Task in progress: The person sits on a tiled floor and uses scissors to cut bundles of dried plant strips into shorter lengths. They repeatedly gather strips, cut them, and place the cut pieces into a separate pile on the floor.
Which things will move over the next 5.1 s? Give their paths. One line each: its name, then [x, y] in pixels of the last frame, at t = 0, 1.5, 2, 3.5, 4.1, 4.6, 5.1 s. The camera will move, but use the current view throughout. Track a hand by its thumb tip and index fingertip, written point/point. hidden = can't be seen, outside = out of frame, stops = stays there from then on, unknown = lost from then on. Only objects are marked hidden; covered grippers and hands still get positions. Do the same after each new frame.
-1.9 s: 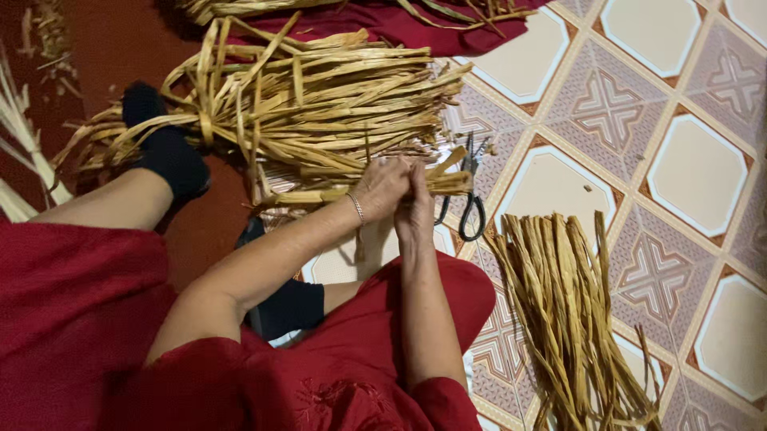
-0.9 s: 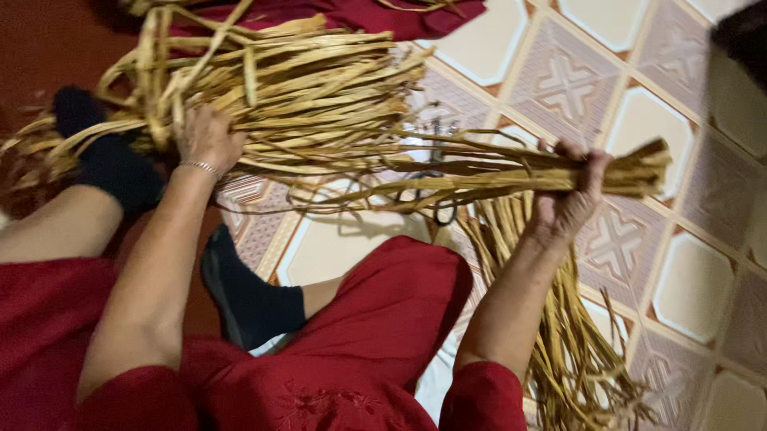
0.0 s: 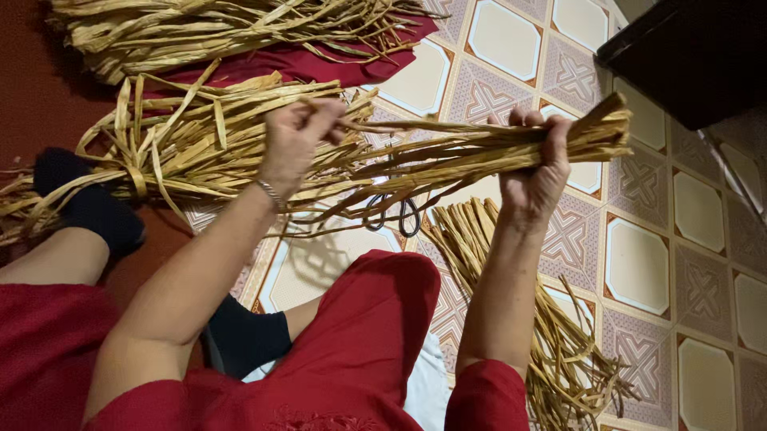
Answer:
handful of dried plant strips: [461, 153] [515, 125] [368, 146] [270, 172] [265, 166] [265, 168] [256, 162]
left hand: [336, 105]/[343, 112] [371, 90]/[437, 106] outside/[361, 22] [295, 172]/[296, 170] [283, 171]/[286, 176] [282, 175]/[284, 169] [275, 167]/[277, 163]
right hand: [567, 123]/[553, 126] [677, 137]/[627, 141] [366, 287]/[374, 274] [380, 220]/[400, 206] [384, 222]/[404, 209] [391, 217]/[415, 209] [392, 204]/[365, 205]

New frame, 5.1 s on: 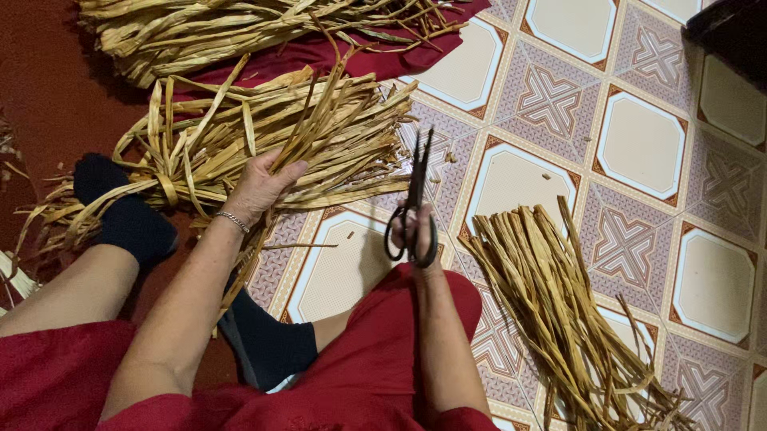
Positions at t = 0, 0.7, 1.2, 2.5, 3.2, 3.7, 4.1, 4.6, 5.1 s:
black scissors: [416, 201] [421, 202] [400, 204] [404, 207] [423, 205] [424, 205] [425, 205] [407, 208] [392, 211]
handful of dried plant strips: [285, 162] [301, 174] [306, 184] [306, 189] [304, 194] [305, 203] [301, 196] [277, 176] [292, 185]
left hand: [305, 167]/[307, 162] [320, 184]/[323, 175] [326, 193]/[325, 177] [329, 200]/[330, 177] [322, 208]/[329, 182] [315, 215]/[329, 193] [311, 206]/[320, 187] [291, 180]/[288, 188] [307, 190]/[300, 202]
right hand: [429, 205]/[400, 204] [417, 212]/[403, 202] [397, 218]/[391, 212] [405, 222]/[398, 202] [429, 209]/[408, 204] [433, 211]/[414, 201] [428, 210]/[411, 213] [417, 215]/[393, 212] [402, 217]/[380, 220]

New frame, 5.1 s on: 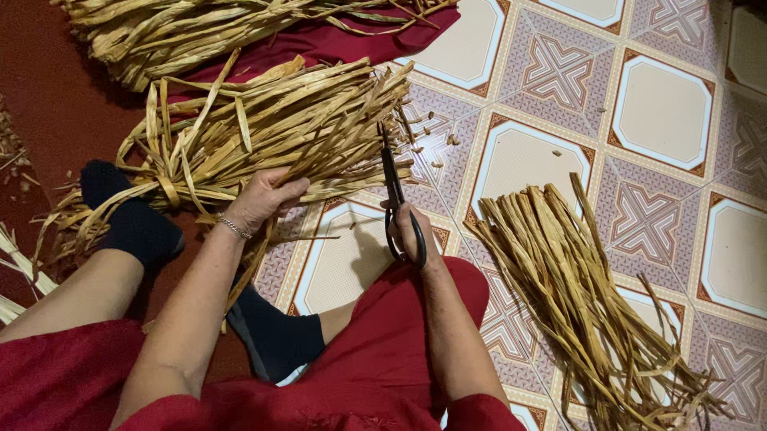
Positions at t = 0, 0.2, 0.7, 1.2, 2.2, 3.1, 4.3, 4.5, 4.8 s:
black scissors: [395, 198] [399, 197] [417, 181] [414, 178] [415, 194] stops
handful of dried plant strips: [291, 177] [293, 178] [286, 170] [317, 178] [691, 264] [607, 334] hidden hidden hidden
left hand: [306, 181]/[300, 193] [309, 181]/[308, 190] [296, 159]/[300, 172] [323, 170]/[337, 158] [328, 173]/[321, 141] [328, 201]/[328, 181] [332, 238]/[337, 230] stops
right hand: [405, 203]/[384, 208] [408, 204]/[386, 210] [407, 199]/[426, 192] [392, 206]/[409, 191] outside outside/[647, 426] [609, 250]/[612, 249] [582, 224]/[581, 226] [543, 258]/[590, 232]

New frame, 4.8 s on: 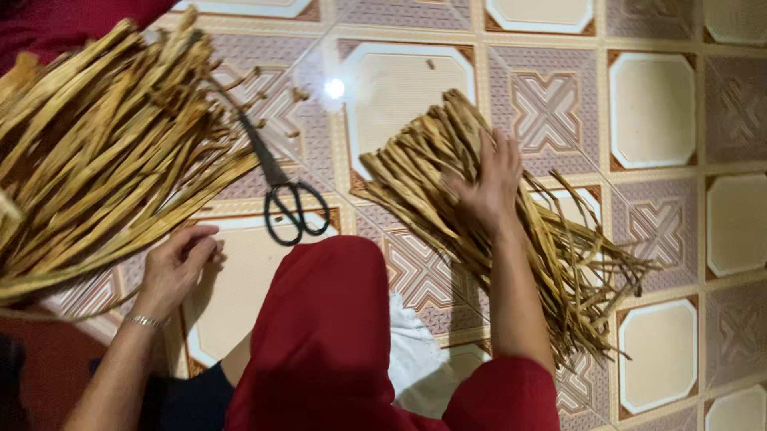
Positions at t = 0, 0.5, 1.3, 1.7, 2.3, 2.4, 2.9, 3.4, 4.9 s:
handful of dried plant strips: hidden hidden [167, 184] [205, 216] [289, 204] [305, 203] [287, 225] [260, 231] [199, 213]
pile of trimmed plant strips: [485, 215] [507, 176] [491, 187] stops
left hand: [210, 243]/[216, 234] [171, 209]/[170, 199] [148, 214]/[152, 213] [189, 239]/[182, 233] [182, 230]/[175, 250] [170, 238]/[164, 252] [158, 197]/[142, 184] [172, 192]/[155, 179] [160, 207]/[167, 205]
right hand: [446, 179]/[487, 132] [489, 204]/[512, 154] [197, 201]/[206, 201] [244, 154]/[233, 154] [430, 119]/[416, 125] [465, 120]/[464, 118] [324, 121]/[321, 132] [255, 140]/[253, 150] [216, 161]/[209, 167]

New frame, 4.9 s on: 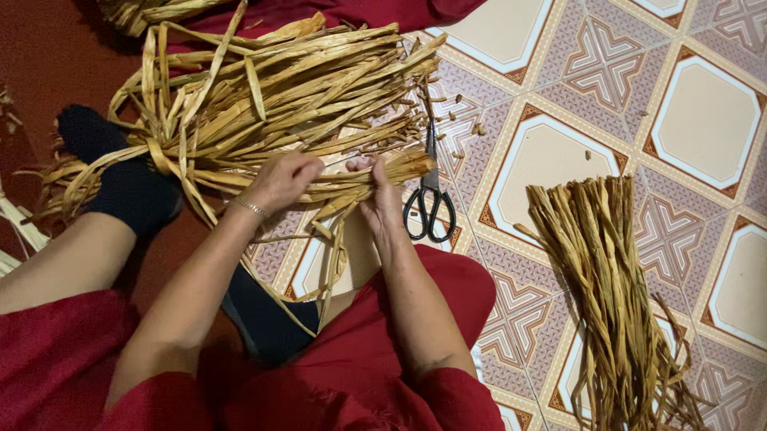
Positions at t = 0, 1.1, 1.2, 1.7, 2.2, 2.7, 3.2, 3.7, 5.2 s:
handful of dried plant strips: [342, 189] [338, 185] [337, 185] [339, 188] [339, 194] [340, 186] [338, 182] [325, 169] outside
left hand: [319, 170]/[321, 171] [321, 164]/[324, 156] [326, 165]/[328, 158] [339, 164]/[335, 166] [341, 151]/[341, 154] [334, 161]/[335, 162] [333, 162]/[335, 150] [239, 134]/[237, 135] [479, 301]/[501, 253]
right hand: [381, 158]/[369, 159] [382, 152]/[374, 153] [381, 152]/[373, 153] [377, 159]/[369, 158] [374, 163]/[367, 159] [374, 158]/[364, 158] [377, 152]/[365, 152] [407, 146]/[392, 149] outside

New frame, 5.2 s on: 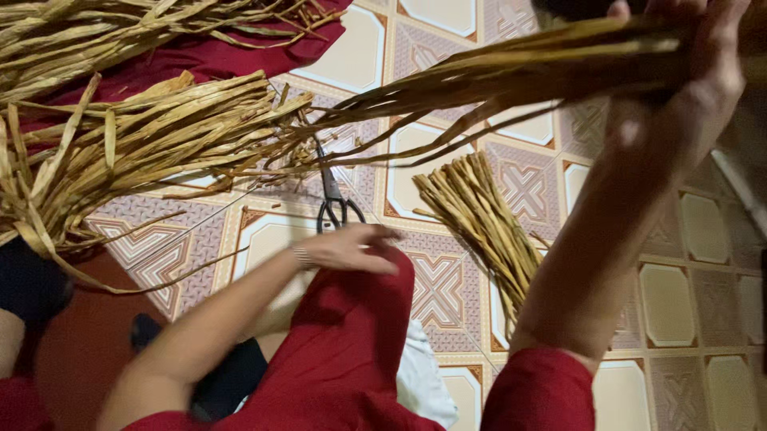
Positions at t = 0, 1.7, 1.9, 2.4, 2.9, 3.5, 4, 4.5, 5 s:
black scissors: [332, 192] [332, 192] [327, 190] [325, 199] [327, 194] [359, 179] [334, 174] [378, 169] [351, 173]
handful of dried plant strips: [527, 74] outside [199, 104] [220, 144] [226, 141] [238, 152] [241, 177] [229, 159] [226, 167]
left hand: [395, 271]/[402, 231] [278, 35]/[270, 44] [264, 99]/[251, 103] [261, 126]/[232, 148] [273, 104]/[256, 146] [282, 125]/[285, 109] [288, 163]/[292, 152] [270, 161]/[257, 167] [272, 164]/[272, 161]
right hand: [748, 20]/[705, 12] [273, 258]/[267, 252] [314, 220]/[329, 203] [325, 236]/[337, 218] [328, 230]/[344, 213] [373, 209]/[345, 193] [332, 197]/[331, 176] [386, 187]/[359, 179] [358, 186]/[331, 184]

